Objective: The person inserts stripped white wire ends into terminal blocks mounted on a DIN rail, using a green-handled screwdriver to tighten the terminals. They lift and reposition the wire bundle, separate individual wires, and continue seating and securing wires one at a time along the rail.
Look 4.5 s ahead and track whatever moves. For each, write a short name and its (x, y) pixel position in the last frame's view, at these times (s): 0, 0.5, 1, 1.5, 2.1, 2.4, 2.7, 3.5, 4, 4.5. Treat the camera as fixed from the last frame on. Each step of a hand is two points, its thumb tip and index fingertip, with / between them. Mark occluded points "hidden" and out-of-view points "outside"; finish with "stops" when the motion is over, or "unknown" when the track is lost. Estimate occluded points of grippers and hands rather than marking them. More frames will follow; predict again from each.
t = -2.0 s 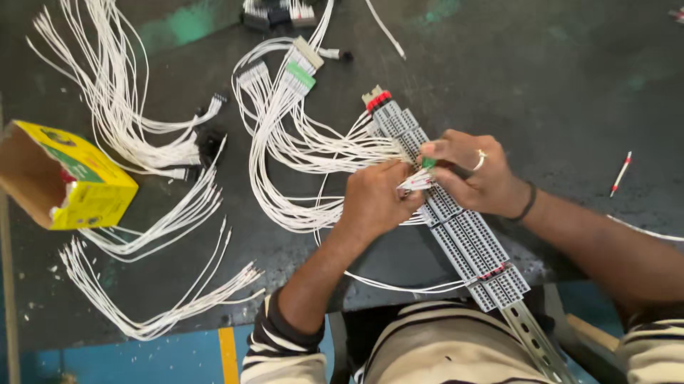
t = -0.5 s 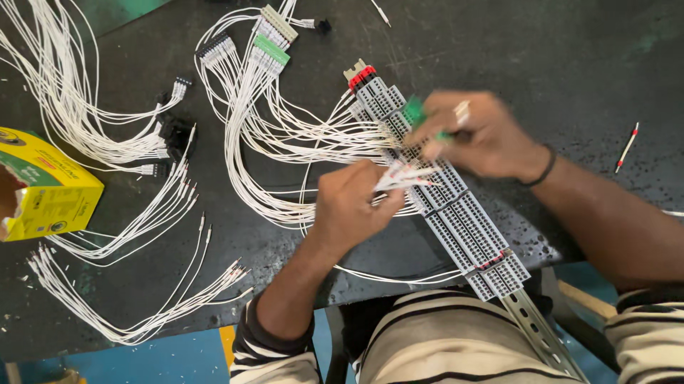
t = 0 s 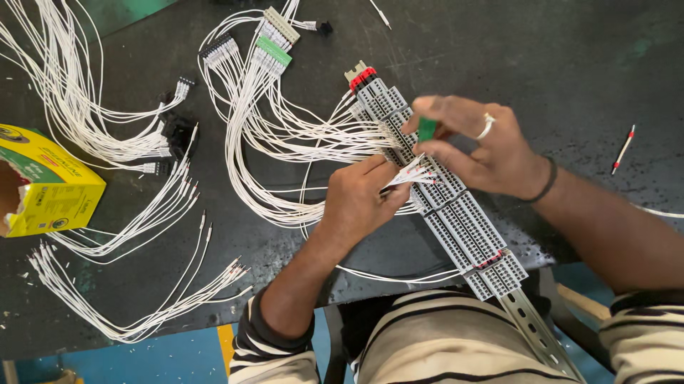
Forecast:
green-handled screwdriver: (425, 132) (417, 156) (424, 132) (417, 137) (433, 148) (424, 168) (440, 182) (427, 141) (434, 127) (432, 137)
white wire bundle with connector: (404, 176) (403, 175) (392, 170) (391, 171) (403, 201) (407, 202) (409, 201) (394, 181) (399, 190) (399, 189)
left hand: (407, 187)/(401, 173) (406, 185)/(404, 168) (404, 180)/(403, 166) (400, 174)/(395, 162) (407, 207)/(400, 197) (412, 206)/(406, 196) (418, 213)/(413, 195) (399, 187)/(400, 174) (405, 197)/(401, 182) (399, 195)/(394, 186)
right hand: (424, 148)/(419, 105) (423, 163)/(419, 142) (434, 165)/(424, 152) (426, 164)/(427, 163) (430, 166)/(423, 115) (425, 182)/(413, 149) (420, 192)/(425, 177) (429, 178)/(426, 164) (431, 167)/(422, 148) (430, 155)/(432, 103)

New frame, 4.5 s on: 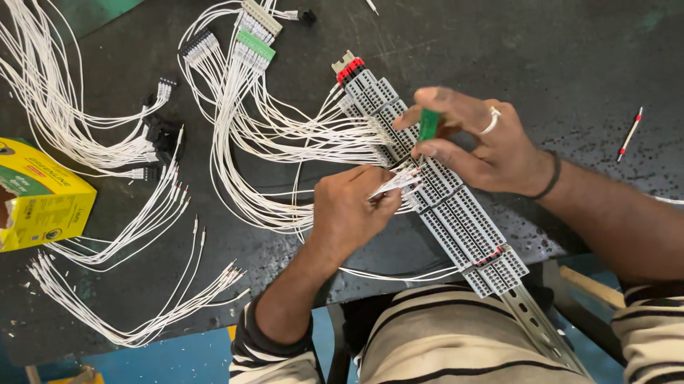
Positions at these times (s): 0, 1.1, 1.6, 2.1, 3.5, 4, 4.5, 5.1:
green-handled screwdriver: (426, 129) (406, 148) (502, 54) (426, 132) (434, 134) (428, 159) (432, 203) (519, 88)
white wire bundle with connector: (395, 182) (396, 170) (390, 176) (391, 178) (409, 194) (411, 191) (408, 203) (405, 184)
left hand: (396, 188)/(391, 180) (405, 170)/(394, 165) (392, 177)/(396, 164) (401, 187)/(404, 172) (409, 199)/(405, 192) (416, 197)/(412, 186) (418, 207)/(412, 190) (409, 186)/(410, 170)
right hand: (426, 147)/(425, 93) (405, 159)/(392, 135) (471, 93)/(489, 55) (426, 174)/(422, 159) (435, 155)/(434, 99) (434, 171)/(424, 139) (426, 204)/(421, 185) (468, 117)/(486, 80)

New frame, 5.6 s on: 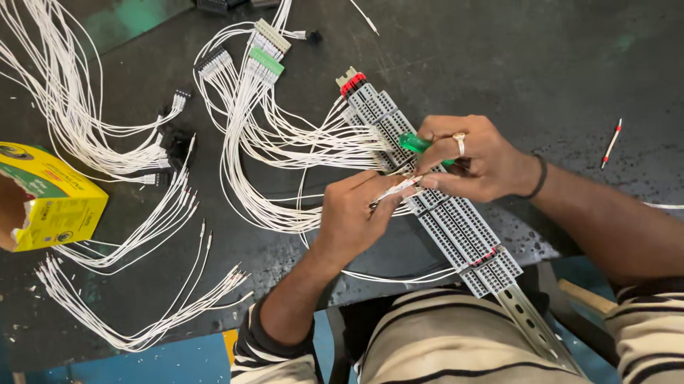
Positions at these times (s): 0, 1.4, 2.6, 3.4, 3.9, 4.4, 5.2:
green-handled screwdriver: (421, 147) (415, 168) (442, 190) (422, 149) (419, 149) (440, 134) (430, 125)
white wire bundle with connector: (394, 191) (401, 206) (406, 203) (394, 185) (388, 196) (391, 201) (395, 194)
left hand: (404, 191)/(406, 176) (408, 207)/(408, 190) (413, 211)/(405, 198) (407, 191)/(400, 178) (399, 196)/(392, 185) (399, 201)/(393, 193) (409, 197)/(399, 186)
right hand: (429, 184)/(424, 171) (417, 187)/(400, 150) (439, 186)/(436, 174) (426, 187)/(425, 173) (422, 189)/(416, 170) (440, 154)/(449, 87) (412, 180)/(406, 166)

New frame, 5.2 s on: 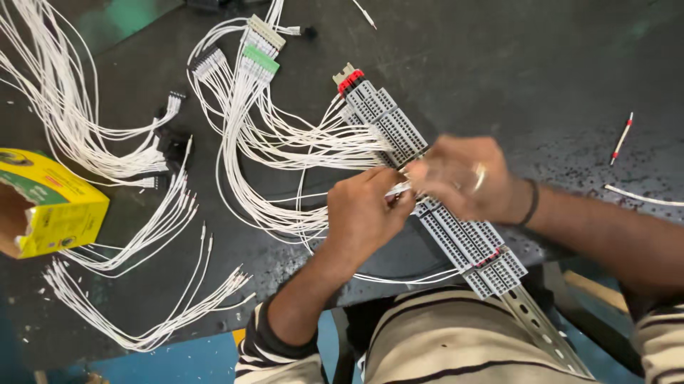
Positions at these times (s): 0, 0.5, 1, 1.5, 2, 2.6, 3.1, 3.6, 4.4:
green-handled screwdriver: (431, 121) (425, 115) (422, 134) (428, 113) (416, 130) (401, 141) (410, 140) (418, 139) (424, 148)
white wire bundle with connector: (397, 191) (382, 184) (388, 181) (393, 181) (393, 176) (390, 179) (383, 183) (398, 191) (401, 207)
left hand: (412, 194)/(401, 183) (396, 188)/(394, 172) (399, 183)/(396, 172) (396, 186)/(390, 178) (399, 181)/(391, 175) (405, 178)/(395, 169) (399, 181)/(391, 171) (409, 194)/(407, 174) (412, 211)/(407, 210)
right hand: (413, 177)/(407, 164) (437, 134)/(432, 135) (422, 178)/(419, 162) (428, 134)/(429, 72) (421, 143)/(415, 94) (404, 155)/(386, 125) (416, 166)/(402, 154) (440, 180)/(428, 167) (423, 171)/(404, 124)

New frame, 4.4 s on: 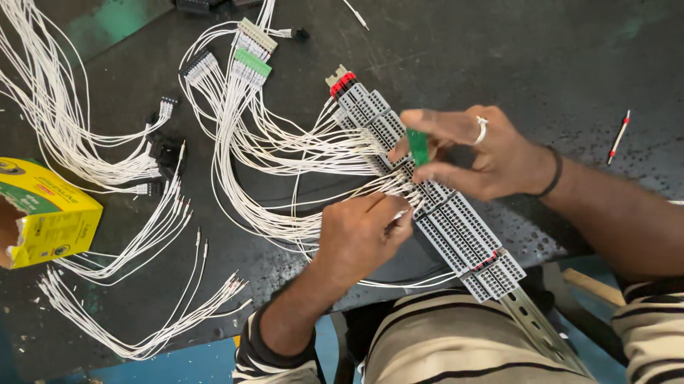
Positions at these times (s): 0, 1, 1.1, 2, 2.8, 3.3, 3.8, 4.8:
green-handled screwdriver: (419, 150) (408, 205) (407, 198) (398, 140) (409, 134) (422, 131) (419, 134) (415, 138)
white wire bundle with connector: (398, 209) (396, 188) (402, 211) (384, 183) (380, 178) (394, 196) (387, 204) (387, 185)
left hand: (408, 213)/(403, 212) (415, 209)/(409, 195) (418, 208)/(413, 200) (397, 205)/(365, 143) (384, 182)/(378, 176) (398, 202)/(390, 198) (404, 201)/(402, 185) (396, 187)/(392, 175)
right hand: (419, 173)/(398, 127) (416, 211)/(400, 193) (422, 211)/(414, 185) (408, 194)/(394, 165) (410, 176)/(407, 162) (426, 154)/(414, 102) (406, 200)/(396, 187) (422, 180)/(416, 166)

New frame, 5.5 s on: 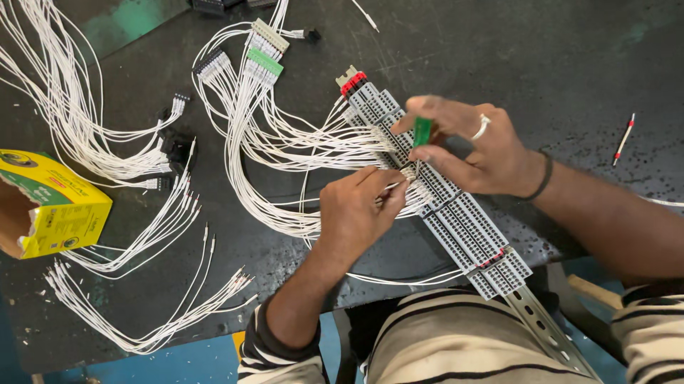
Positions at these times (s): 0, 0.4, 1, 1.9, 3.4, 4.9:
green-handled screwdriver: (421, 135) (415, 150) (419, 165) (489, 85) (445, 141) (457, 145)
white wire bundle with connector: (391, 188) (394, 190) (395, 188) (401, 190) (402, 201) (402, 201)
left hand: (406, 186)/(401, 179) (409, 186)/(403, 180) (408, 188)/(404, 180) (406, 193)/(398, 176) (426, 251)/(381, 186) (427, 254)/(380, 187)
right hand: (420, 153)/(413, 100) (415, 163)/(402, 134) (419, 173)/(412, 150) (478, 100)/(529, 39) (438, 159)/(465, 108) (449, 160)/(478, 110)

